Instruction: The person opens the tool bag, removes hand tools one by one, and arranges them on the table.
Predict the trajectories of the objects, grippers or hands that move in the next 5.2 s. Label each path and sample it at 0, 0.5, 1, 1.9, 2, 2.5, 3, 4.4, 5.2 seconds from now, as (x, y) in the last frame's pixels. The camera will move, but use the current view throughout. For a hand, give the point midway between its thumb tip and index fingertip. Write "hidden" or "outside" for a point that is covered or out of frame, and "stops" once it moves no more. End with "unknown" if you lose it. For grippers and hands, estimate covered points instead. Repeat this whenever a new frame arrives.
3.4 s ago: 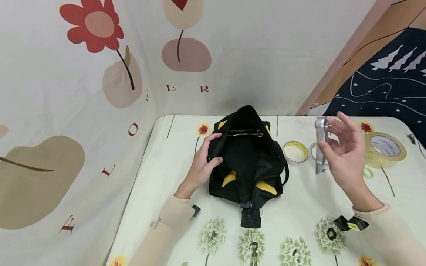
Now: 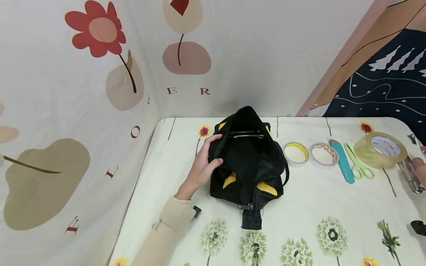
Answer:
slim black and metal cutter: (246, 134) (246, 134) (246, 134) (246, 134) (246, 134) (246, 134) (237, 136) (237, 142) (239, 152)

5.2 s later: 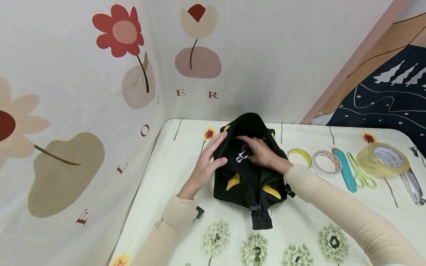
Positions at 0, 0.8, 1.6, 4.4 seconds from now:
slim black and metal cutter: (244, 154) (243, 156) (254, 148) hidden

